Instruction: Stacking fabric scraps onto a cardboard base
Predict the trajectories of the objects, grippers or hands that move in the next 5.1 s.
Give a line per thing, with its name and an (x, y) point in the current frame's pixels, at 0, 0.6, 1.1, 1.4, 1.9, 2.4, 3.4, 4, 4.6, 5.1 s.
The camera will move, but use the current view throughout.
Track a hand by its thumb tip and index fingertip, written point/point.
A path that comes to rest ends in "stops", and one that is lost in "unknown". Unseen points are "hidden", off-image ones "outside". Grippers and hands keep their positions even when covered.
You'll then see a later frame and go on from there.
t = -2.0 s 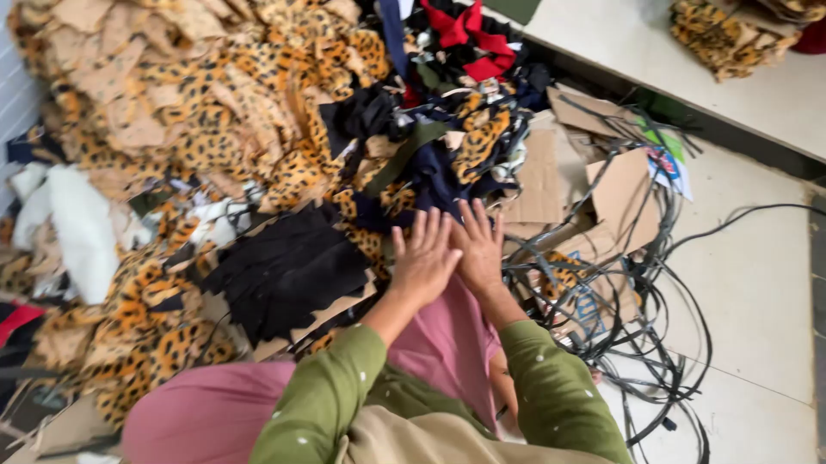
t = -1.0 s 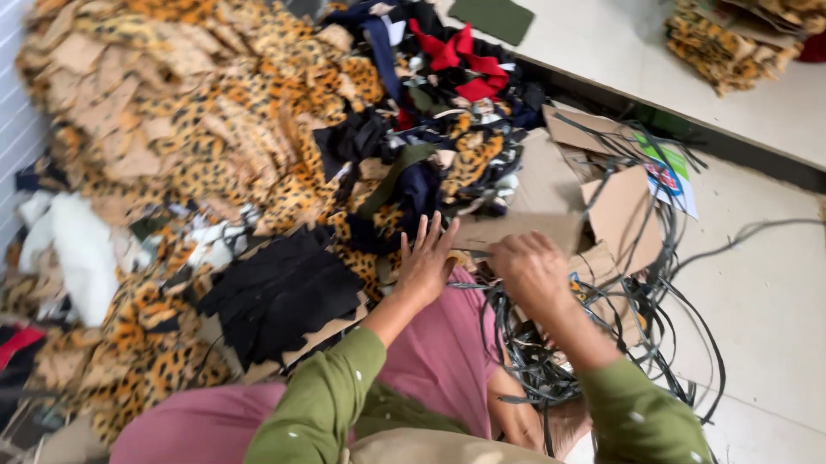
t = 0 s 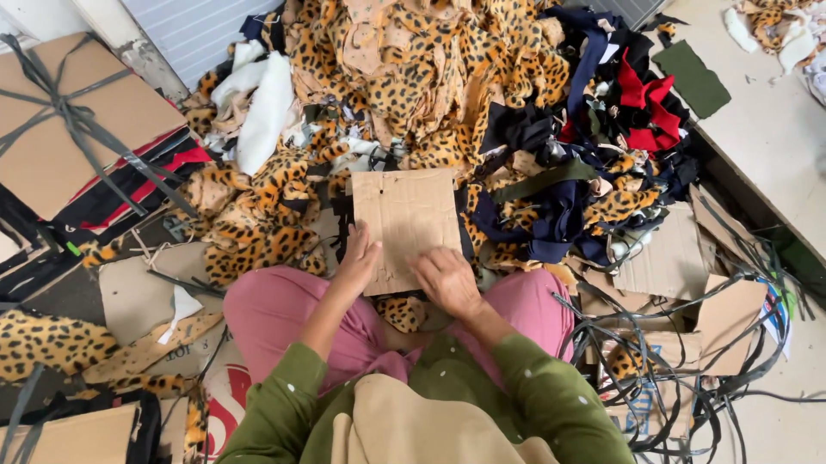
left hand: (380, 238)/(363, 220) (385, 246)/(371, 223) (385, 253)/(369, 229) (378, 255)/(359, 234) (341, 260)/(328, 247) (341, 243)/(322, 229) (383, 226)/(370, 200) (379, 240)/(361, 217) (427, 235)/(410, 207) (419, 237)/(406, 207)
right hand: (409, 270)/(413, 265) (381, 222)/(376, 201) (381, 225)/(375, 201) (383, 222)/(382, 199) (397, 184)/(396, 153) (471, 200)/(470, 203) (390, 217)/(391, 193) (388, 228)/(390, 203) (440, 230)/(449, 202) (493, 153)/(497, 142)

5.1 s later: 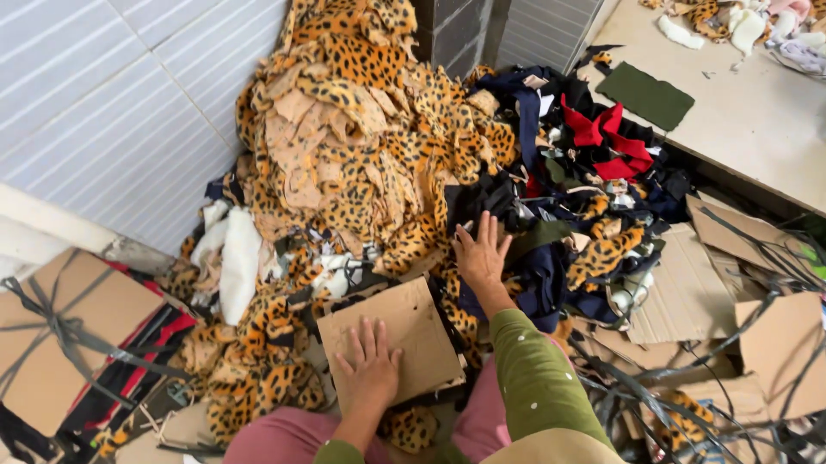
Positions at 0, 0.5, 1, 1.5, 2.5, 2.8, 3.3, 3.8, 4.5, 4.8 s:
pointed black fabric scrap: (481, 202) (479, 209) (452, 242) stops
left hand: (399, 351)/(379, 322) (394, 345)/(375, 316) (359, 367)/(333, 348) (366, 358)/(330, 335) (355, 378)/(334, 368) (352, 381)/(332, 369) (354, 384)/(335, 373) (350, 379)/(333, 371) (354, 379)/(340, 370) (348, 379)/(332, 369)
right hand: (454, 241)/(457, 227) (469, 239)/(478, 225) (418, 333)/(447, 292) (370, 326)/(372, 292) (436, 312)/(455, 316) (432, 335)/(450, 337) (432, 336)/(460, 327) (456, 324)/(461, 332) (458, 324)/(458, 336) (484, 328)/(478, 334)

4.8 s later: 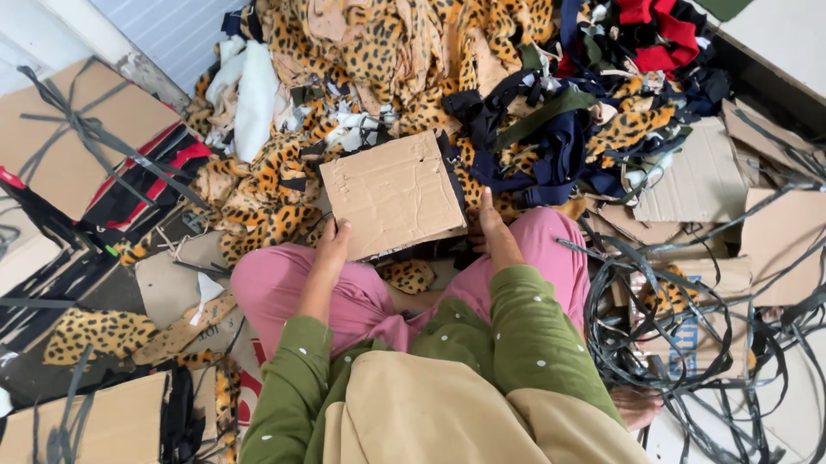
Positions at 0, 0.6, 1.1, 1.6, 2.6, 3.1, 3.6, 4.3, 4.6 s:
right hand: (485, 189)/(477, 206) (464, 187)/(473, 214) (464, 216)/(463, 224) (470, 239)/(468, 239) (457, 212)/(473, 219) (461, 232)/(464, 211) (457, 211)/(461, 199) (363, 189)/(366, 162) (366, 196)/(369, 167)

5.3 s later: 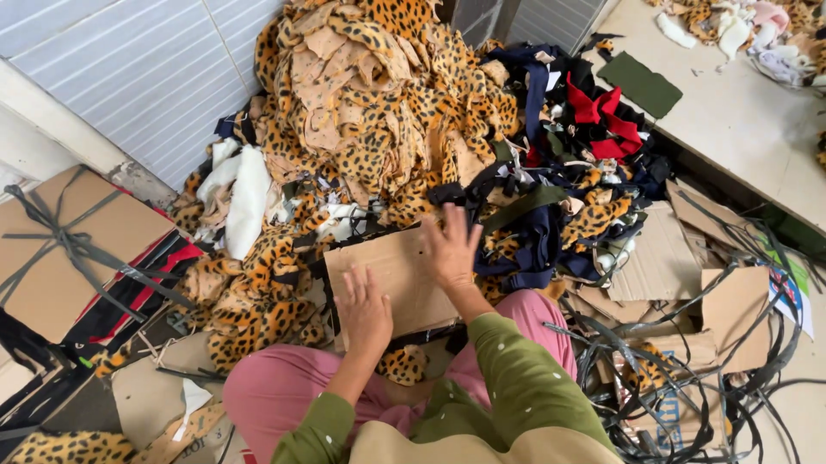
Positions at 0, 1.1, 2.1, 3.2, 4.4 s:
pointed black fabric scrap: (450, 197) (384, 314) (391, 288) (398, 273) (383, 273)
left hand: (384, 297)/(369, 268) (380, 300)/(380, 280) (342, 315)/(340, 297) (351, 308)/(349, 287) (354, 308)/(365, 296)
right hand: (421, 237)/(425, 220) (409, 334)/(397, 327) (405, 258)/(405, 260) (392, 263)/(392, 258) (400, 286)/(392, 279)

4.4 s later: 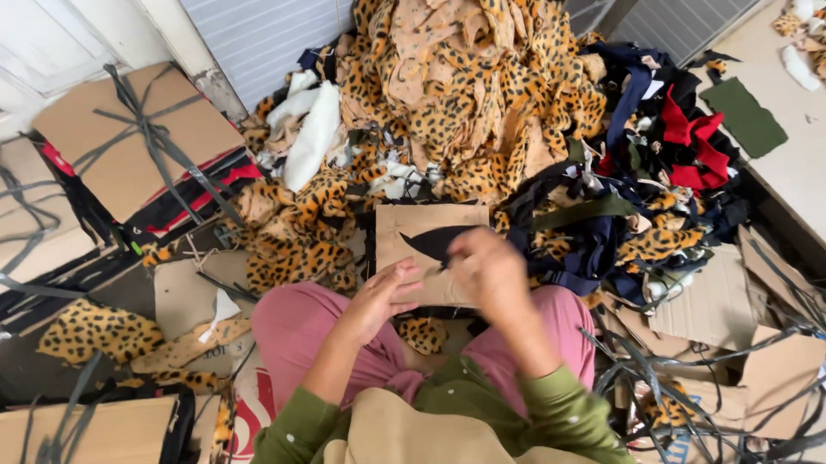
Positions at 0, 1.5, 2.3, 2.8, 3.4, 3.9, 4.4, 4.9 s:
pointed black fabric scrap: (441, 242) (426, 257) (419, 246) (416, 245) (422, 243) stops
small black fabric scrap: hidden hidden hidden hidden hidden (527, 206) (527, 206) (477, 284)
left hand: (404, 268)/(412, 260) (379, 278)/(374, 254) (363, 289)/(364, 270) (370, 282)/(368, 260) (406, 287)/(403, 254) (408, 293)/(399, 257) (441, 294)/(441, 254) (460, 308)/(465, 300)
right hand: (454, 259)/(449, 250) (470, 260)/(465, 249) (407, 219)/(410, 231) (451, 241)/(452, 223) (411, 263)/(415, 236) (445, 241)/(453, 212) (513, 238)/(521, 228) (464, 340)/(463, 316)

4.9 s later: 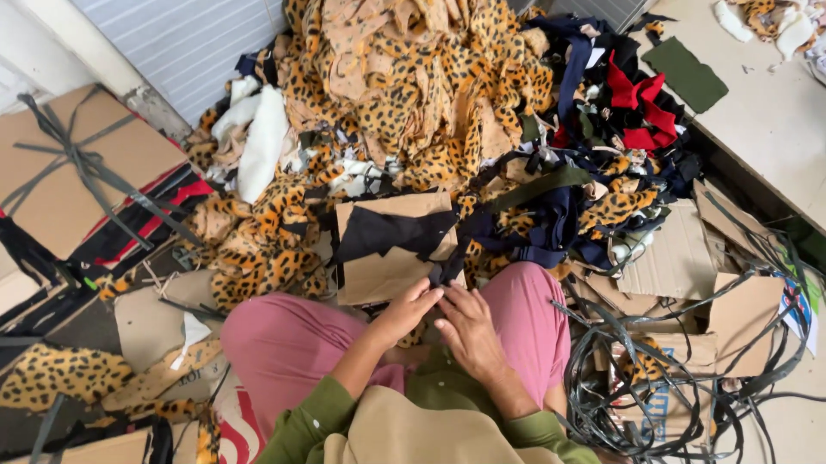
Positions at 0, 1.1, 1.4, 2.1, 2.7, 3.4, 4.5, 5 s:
small black fabric scrap: (448, 266) (405, 276) (391, 275) (402, 259) stops
navy blue fabric scrap: (551, 217) (551, 217) (551, 217) (551, 217) (551, 217) (562, 205) (532, 214) (545, 210)
left hand: (433, 291)/(437, 283) (366, 285)/(354, 258) (384, 295)/(364, 266) (386, 277)/(371, 248) (382, 284)/(371, 254) (441, 296)/(441, 254) (411, 272)/(402, 233) (397, 271)/(394, 247)
right hand: (437, 322)/(435, 298) (439, 256)/(432, 229) (385, 299)/(382, 264) (381, 256)/(378, 228) (377, 261)/(373, 235) (530, 216)/(541, 201) (569, 191)/(568, 196) (582, 190)/(582, 190)

